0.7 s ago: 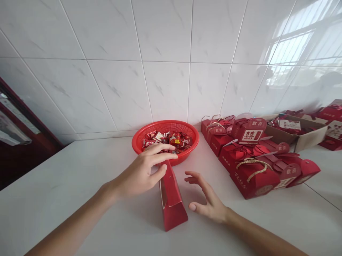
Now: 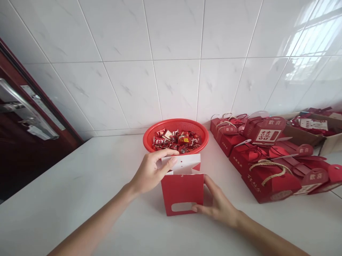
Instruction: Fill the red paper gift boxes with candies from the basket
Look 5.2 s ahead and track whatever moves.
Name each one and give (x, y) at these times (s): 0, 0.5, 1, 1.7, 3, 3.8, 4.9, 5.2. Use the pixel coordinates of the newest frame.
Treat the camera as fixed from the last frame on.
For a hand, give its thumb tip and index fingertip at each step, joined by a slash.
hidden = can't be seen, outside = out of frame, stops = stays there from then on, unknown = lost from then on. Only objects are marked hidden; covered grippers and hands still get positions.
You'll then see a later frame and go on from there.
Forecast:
red paper gift box with oval window: (182, 187) (180, 192) (179, 194) (180, 194) (180, 193) (180, 194) (179, 190) (179, 190)
red wrapped candy with round emblem: hidden hidden hidden hidden hidden hidden (178, 129) (191, 119)
left hand: (177, 159)/(179, 156) (174, 151)/(179, 153) (173, 146)/(176, 143) (170, 154)/(178, 148) (174, 132)/(173, 135) (176, 137)/(174, 140) (175, 128)/(179, 129) (178, 140)/(180, 137)
right hand: (193, 207)/(191, 174) (190, 210)/(189, 181) (191, 216)/(188, 177) (190, 214)/(187, 178) (194, 214)/(188, 179) (195, 215)/(187, 180) (174, 130)/(177, 128) (187, 122)/(191, 124)

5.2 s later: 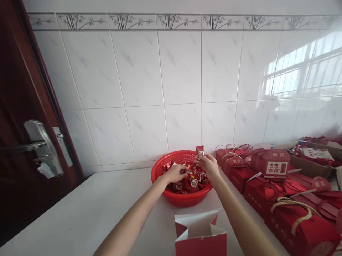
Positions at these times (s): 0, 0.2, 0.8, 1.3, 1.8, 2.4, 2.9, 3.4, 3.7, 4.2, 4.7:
red wrapped candy with round emblem: (200, 152) (204, 152) (204, 165) (204, 162) (207, 164) (206, 165) stops
square snack packet with cream label: (176, 164) (176, 164) (176, 164) (176, 164) (176, 164) (176, 164) (176, 164) (176, 164) (176, 164) (179, 164) (182, 154)
left hand: (188, 174)/(189, 171) (194, 175)/(196, 169) (187, 183)/(189, 182) (201, 187)/(200, 189) (204, 184)/(207, 187) (196, 187)/(201, 184) (198, 163)/(197, 163) (190, 159)/(193, 159) (174, 158)/(174, 158) (176, 171)/(173, 168) (183, 159)/(183, 160)
right hand: (197, 155)/(201, 156) (199, 154)/(202, 154) (203, 153)/(205, 156) (203, 155)/(210, 154) (206, 154)/(210, 153) (205, 156)/(208, 154) (205, 157)/(208, 153) (206, 162)/(207, 156) stops

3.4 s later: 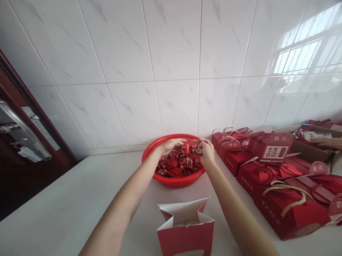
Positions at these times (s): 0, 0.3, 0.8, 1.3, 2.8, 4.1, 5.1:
square snack packet with cream label: (168, 149) (168, 149) (171, 149) (173, 138) (181, 146) (192, 142) (192, 142)
left hand: (183, 143)/(187, 143) (167, 142)/(167, 143) (169, 155)/(165, 152) (176, 144)/(176, 144) (182, 146)/(184, 146) (183, 160)/(190, 161) (176, 162)/(183, 159)
right hand: (199, 146)/(201, 140) (199, 147)/(201, 140) (198, 147)/(200, 141) (197, 147)/(199, 141) (186, 145)/(188, 142) (195, 141)/(200, 140) (195, 141)/(199, 140)

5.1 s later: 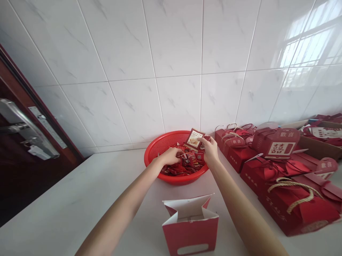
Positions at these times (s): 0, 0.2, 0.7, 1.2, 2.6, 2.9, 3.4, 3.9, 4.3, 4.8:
left hand: (179, 159)/(185, 156) (177, 154)/(183, 153) (176, 159)/(176, 158) (168, 151)/(172, 144) (178, 160)/(173, 161) (175, 163)/(171, 164) (175, 167)/(175, 164) (182, 143)/(181, 147) (182, 150)/(182, 152) (178, 162)/(178, 159)

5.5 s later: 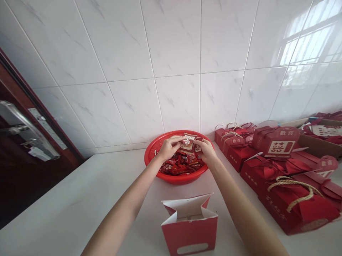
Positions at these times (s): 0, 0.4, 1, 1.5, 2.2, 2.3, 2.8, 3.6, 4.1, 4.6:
square snack packet with cream label: (189, 142) (187, 141) (187, 140) (187, 140) (191, 141) (191, 141) (192, 140) (190, 140) (195, 138) (195, 138)
small orange-red wrapped candy: hidden hidden hidden hidden hidden hidden (183, 153) (185, 143) (192, 140) (191, 140)
left hand: (182, 143)/(187, 139) (180, 144)/(185, 138) (180, 144)/(186, 139) (180, 145)/(185, 140) (182, 173)/(184, 169) (182, 173)/(186, 169) (182, 158)/(185, 159) (184, 142)/(184, 144) (184, 174)/(189, 171) (180, 165)/(187, 164)
right hand: (192, 140)/(193, 139) (193, 136)/(191, 139) (184, 141)/(184, 140) (188, 139)/(189, 142) (194, 140)/(195, 141) (194, 140)/(195, 141) (194, 139)/(195, 139) (186, 142)/(189, 140) (191, 140)/(195, 138) (191, 140)/(194, 138)

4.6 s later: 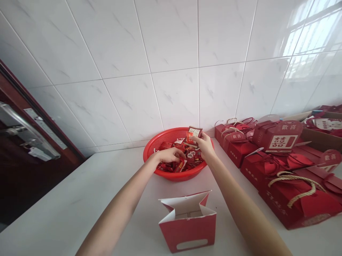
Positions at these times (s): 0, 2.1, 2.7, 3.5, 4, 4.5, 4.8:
red and white wrapped candy: hidden (174, 155) (176, 149) (177, 148) (175, 143) (172, 197) (186, 212)
left hand: (179, 162)/(186, 161) (176, 163)/(173, 163) (181, 154)/(180, 152) (174, 152)/(175, 142) (170, 144)/(176, 143) (164, 198)/(177, 184) (184, 212)/(201, 203)

